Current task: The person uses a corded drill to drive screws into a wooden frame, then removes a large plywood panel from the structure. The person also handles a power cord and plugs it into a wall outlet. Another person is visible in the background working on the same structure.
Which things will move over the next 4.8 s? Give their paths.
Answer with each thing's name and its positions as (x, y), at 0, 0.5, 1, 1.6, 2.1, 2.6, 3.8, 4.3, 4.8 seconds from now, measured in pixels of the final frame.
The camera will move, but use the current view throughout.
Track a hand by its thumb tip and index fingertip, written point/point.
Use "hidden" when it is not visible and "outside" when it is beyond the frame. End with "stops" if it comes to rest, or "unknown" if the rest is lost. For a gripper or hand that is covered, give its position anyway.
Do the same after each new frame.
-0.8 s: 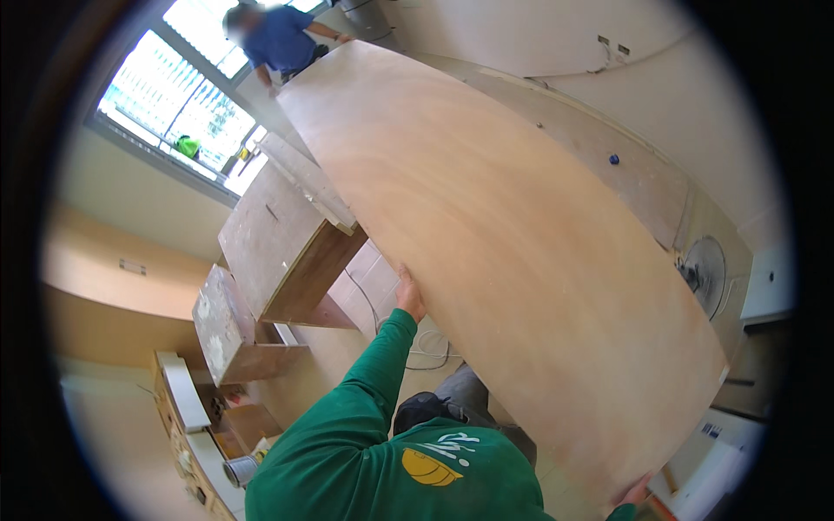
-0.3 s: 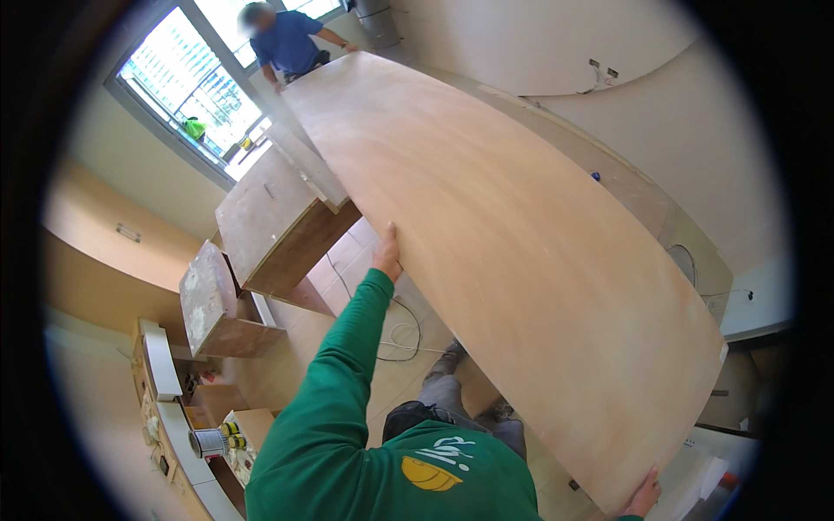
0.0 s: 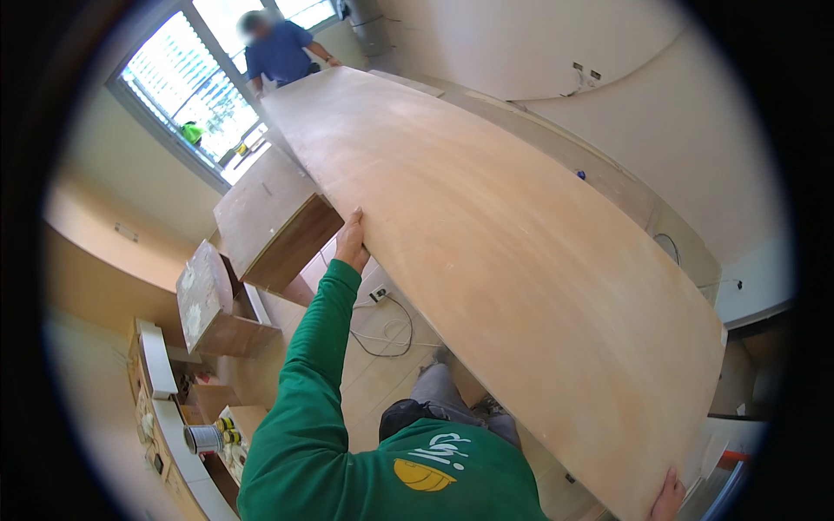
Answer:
large plywood panel: (482, 247) (416, 280) (454, 404) (419, 373) (443, 384) (474, 416) (476, 403) stops
left hand: (359, 207)/(369, 210) (296, 237)/(307, 235) (268, 321)/(266, 306) (330, 400)/(348, 394) (356, 410)/(373, 402) (366, 416)/(382, 411) (369, 405)/(385, 402) (370, 410)/(385, 407) (375, 409)/(392, 406)
right hand: (667, 481)/(672, 471) outside outside outside/(594, 520) outside (584, 494)/(586, 484) stops

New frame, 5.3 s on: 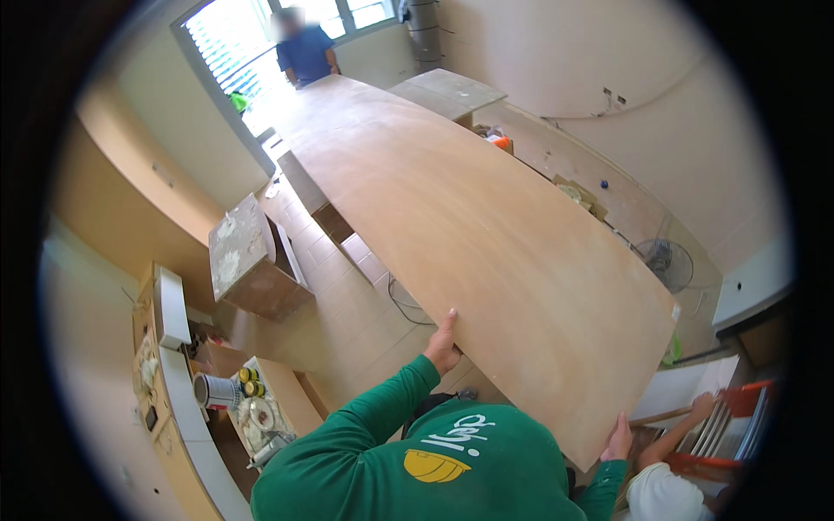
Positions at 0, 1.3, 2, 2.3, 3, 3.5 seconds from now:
large plywood panel: (476, 241) (424, 200) (398, 177) (390, 178) (447, 220) (447, 211)
left hand: (455, 310)/(467, 313) (346, 251)/(369, 251) (342, 203)/(360, 210) (345, 200)/(361, 207) (333, 178)/(344, 183) (325, 166)/(335, 167)
right hand: (624, 415)/(616, 410) (501, 383)/(504, 331) (490, 371)/(486, 381) (480, 353)/(474, 335) (453, 325)/(459, 319) (485, 339)/(491, 334)

